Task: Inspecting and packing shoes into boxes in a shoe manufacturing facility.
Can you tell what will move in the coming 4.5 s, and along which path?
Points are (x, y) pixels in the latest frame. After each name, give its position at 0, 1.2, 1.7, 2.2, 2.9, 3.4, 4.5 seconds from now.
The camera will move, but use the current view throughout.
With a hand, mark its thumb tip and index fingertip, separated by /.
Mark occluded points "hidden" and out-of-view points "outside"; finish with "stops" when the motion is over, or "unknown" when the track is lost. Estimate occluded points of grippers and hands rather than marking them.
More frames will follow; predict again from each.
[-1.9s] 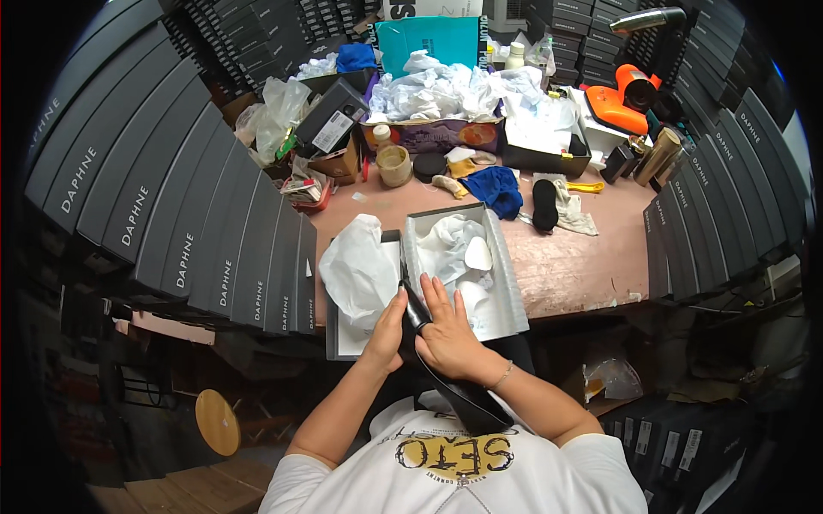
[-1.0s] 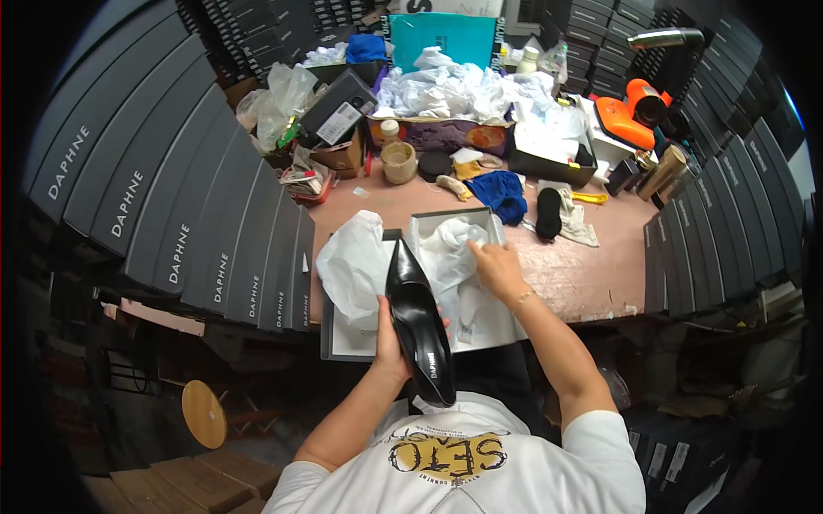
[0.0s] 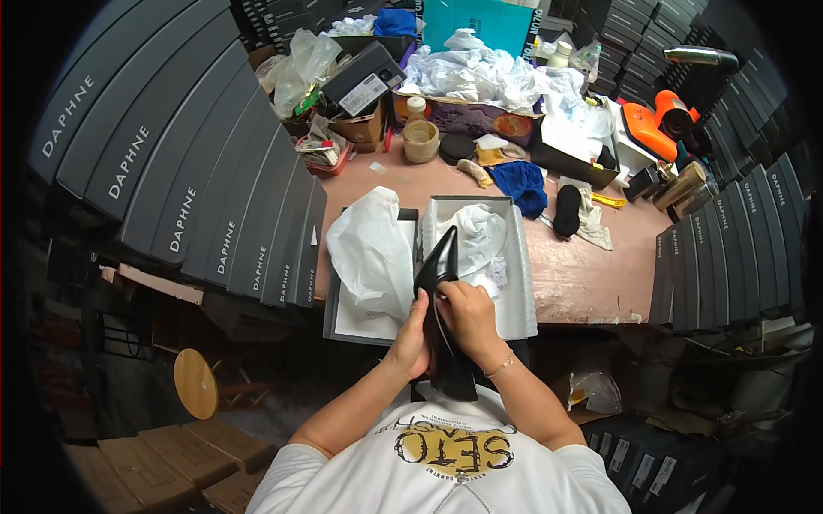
black pointed high-heel shoe: (442, 319) (427, 308) (438, 318) (445, 323) (330, 405) (361, 333) (425, 324)
black polishing pad: (567, 211) (567, 211) (567, 211) (567, 211) (567, 211) (567, 211) (421, 271)
white foam toe insert: hidden (424, 277) (435, 274) (441, 281) hidden hidden hidden
crumpled white tissue wad: (496, 271) (497, 258) (437, 287) (441, 288) hidden hidden hidden
left hand: (417, 287)/(450, 292) (403, 284)/(441, 293) (417, 287)/(444, 293) (435, 315)/(455, 305) (412, 323)/(443, 331) (369, 316)/(391, 316) (394, 280)/(403, 269)
right hand: (437, 300)/(439, 285) (495, 266)/(495, 257) (451, 308)/(443, 296) (441, 288)/(457, 236) (366, 366)/(333, 362) (466, 328)/(467, 307) (416, 311)/(406, 290)

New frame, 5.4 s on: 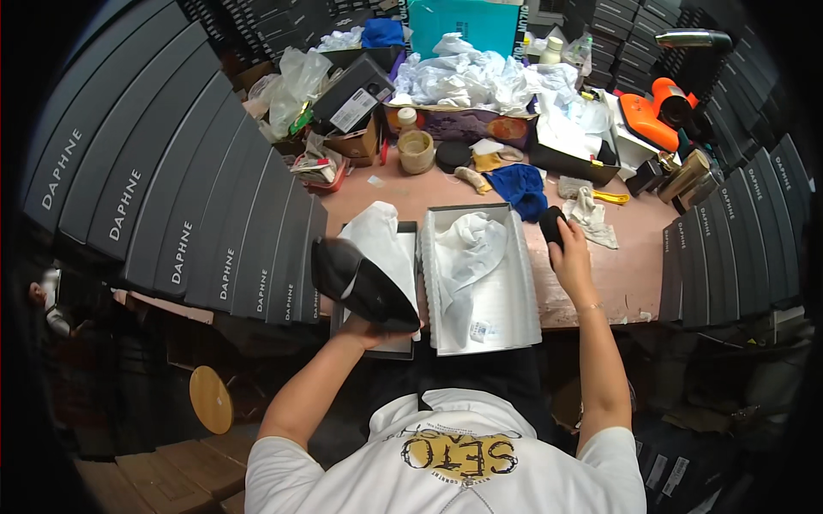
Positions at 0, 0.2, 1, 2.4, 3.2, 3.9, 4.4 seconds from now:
black pointed high-heel shoe: (364, 285) (384, 261) (371, 253) stops
black pointed high-heel shoe: hidden hidden hidden (445, 318) (410, 309) (413, 303) (410, 310)
white foam toe insert: hidden hidden hidden (438, 280) (402, 282) hidden hidden
crumpled white tissue wad: hidden hidden hidden (437, 295) (474, 259) hidden hidden
white shoe dust bag: (468, 257) (468, 257) (432, 283) (473, 266) stops
left hand: (365, 280)/(399, 294) (358, 292)/(396, 311) (418, 328)/(437, 312) (404, 285)/(457, 290) (367, 283)/(419, 282) (374, 284)/(417, 280) (379, 270)/(399, 259)
right hand: (550, 248)/(555, 220) (481, 269)/(464, 247) (471, 290)/(461, 282) (469, 322)/(476, 293) (476, 273)/(478, 268) (442, 304)/(436, 275) (388, 313)/(403, 302)

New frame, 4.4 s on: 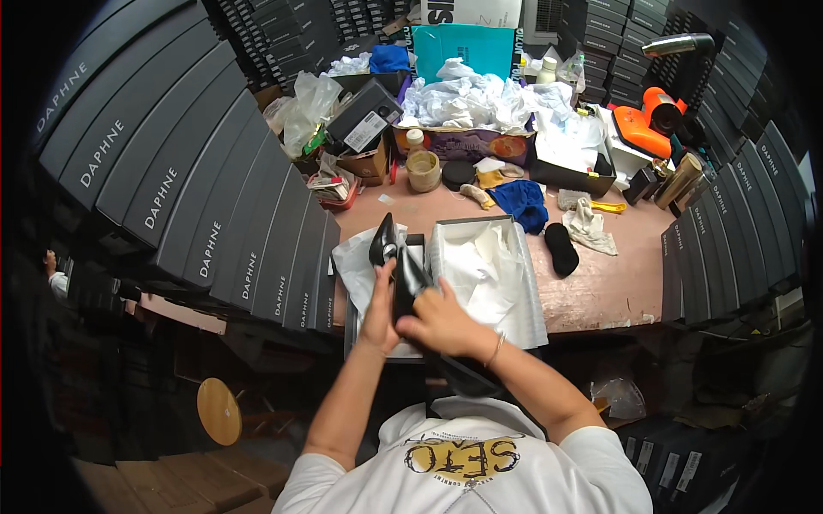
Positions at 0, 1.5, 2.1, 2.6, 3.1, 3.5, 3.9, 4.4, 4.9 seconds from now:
black pointed high-heel shoe: (422, 315) (459, 347) (434, 362) (432, 347) (426, 315) (444, 327) (429, 319) (425, 327) (442, 327)
white foam toe insert: hidden hidden hidden hidden (484, 239) (436, 295) (420, 297) (418, 304) (439, 311)
crumpled white tissue wad: hidden hidden hidden hidden hidden hidden (467, 248) (449, 276) (430, 305)
left hand: (392, 276)/(411, 268) (401, 368)/(396, 324) (404, 295)/(419, 301) (402, 335)/(433, 326) (393, 297)/(437, 298) (408, 306)/(449, 307) (405, 305)/(439, 310) (410, 320)/(438, 322) (434, 314)/(435, 303)
right hand: (401, 317)/(414, 309) (438, 406)/(391, 353) (409, 368)/(420, 347) (414, 341)/(421, 324) (488, 246)/(481, 238) (444, 318)/(434, 300) (475, 257)/(474, 249) (478, 271)/(470, 233) (441, 317)/(434, 296)

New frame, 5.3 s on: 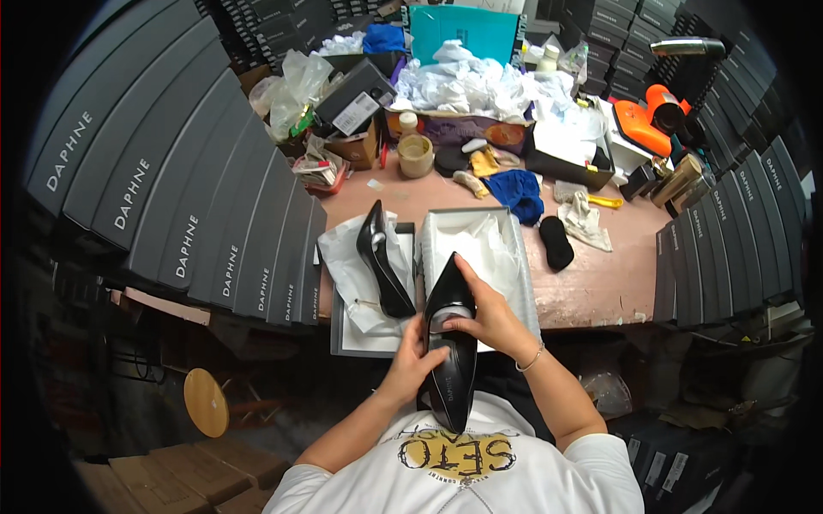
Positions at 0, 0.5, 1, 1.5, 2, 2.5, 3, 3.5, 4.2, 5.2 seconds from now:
black pointed high-heel shoe: (451, 344) (461, 343) (393, 422) (387, 297) (368, 317) (366, 317) (373, 341) (476, 268) (429, 324) (433, 315)
black polishing pad: (556, 243) (556, 243) (556, 243) (552, 236) (415, 332) (406, 325) (406, 325) (447, 326) (498, 324) (438, 248)
left hand: (444, 348)/(427, 311) (451, 332)/(441, 305) (445, 339)/(478, 350) (401, 300)/(428, 303) (378, 316)/(400, 306) (378, 314)/(397, 304) (385, 309)/(407, 305) (438, 330)/(425, 304) (388, 283)/(442, 279) (414, 285)/(447, 292)
right hand: (447, 328)/(460, 256) (475, 324)/(478, 260) (412, 393)/(384, 388) (554, 252)/(560, 234) (422, 351)/(404, 335) (418, 345)/(404, 318) (429, 340)/(414, 330) (443, 326)/(442, 307) (514, 333)/(507, 321) (437, 268)/(444, 267)

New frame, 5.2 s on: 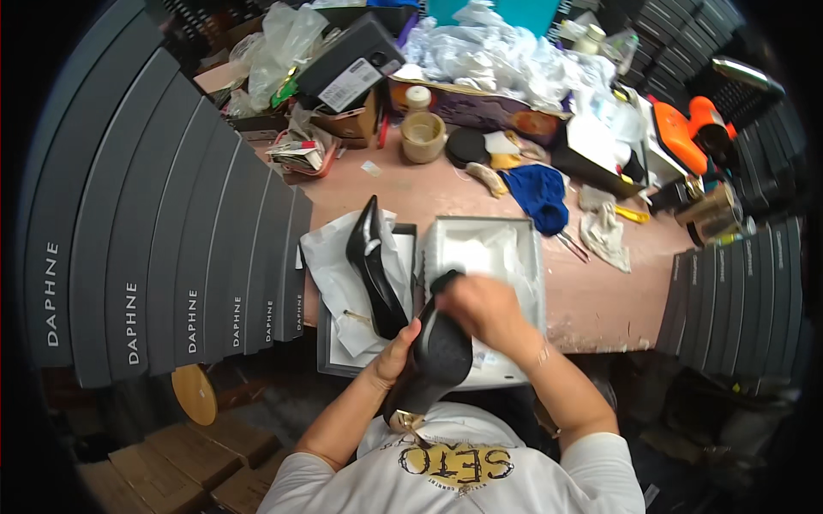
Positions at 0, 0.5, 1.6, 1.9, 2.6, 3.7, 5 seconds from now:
black pointed high-heel shoe: (374, 270) (374, 270) (374, 270) (374, 270) (368, 259) (410, 374) (358, 345)
black pointed high-heel shoe: (433, 357) (434, 344) (392, 317) (383, 319) (477, 275) stops
black polishing pad: (446, 283) (496, 268) (432, 363) (435, 365) (490, 332) hidden hidden
left hand: (413, 317)/(450, 318) (403, 291)/(450, 292) (322, 269)/(376, 253) (313, 272)/(370, 254) (364, 276)/(350, 256) (429, 383)/(428, 402) (361, 358)/(382, 336)
right hand: (443, 304)/(452, 304) (516, 274)/(512, 275) (440, 397)/(429, 385) (449, 404)/(443, 385) (495, 357)/(496, 336) (405, 345)/(405, 338) (410, 424)/(390, 415)

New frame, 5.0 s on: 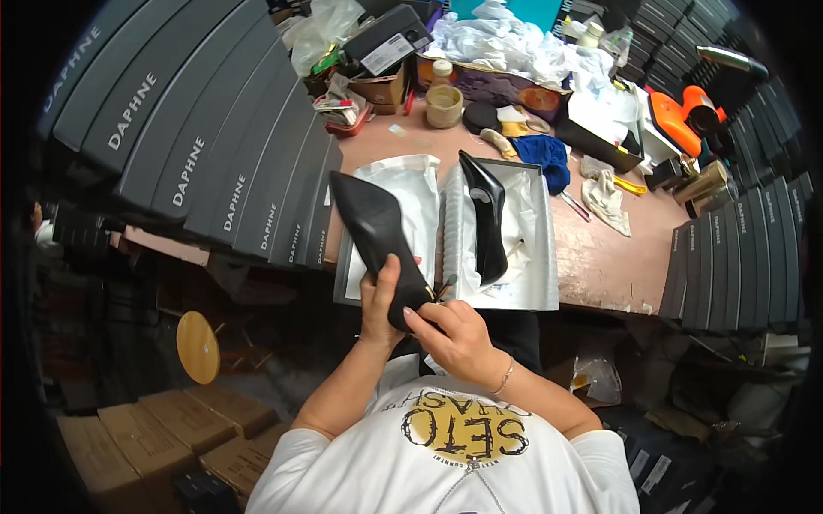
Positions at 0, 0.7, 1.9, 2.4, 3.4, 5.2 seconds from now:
black pointed high-heel shoe: (383, 251) (383, 214) (405, 205) stops
black pointed high-heel shoe: (486, 218) (486, 218) (607, 271) (605, 284) hidden hidden
black polishing pad: hidden (575, 189) (594, 209) stops
white shoe dust bag: (514, 234) (514, 234) (518, 201) (535, 108) (542, 230) (472, 240)
left hand: (386, 256)/(405, 248) (381, 217)/(373, 207) (489, 155)/(494, 159) (505, 190)/(492, 184) (518, 327)/(551, 315) (446, 283)/(444, 284)
right hand: (425, 335)/(407, 315) (545, 230)/(571, 191) (625, 315)/(603, 286) (625, 320)/(601, 295) (489, 296)/(497, 271) (480, 273)/(489, 252)

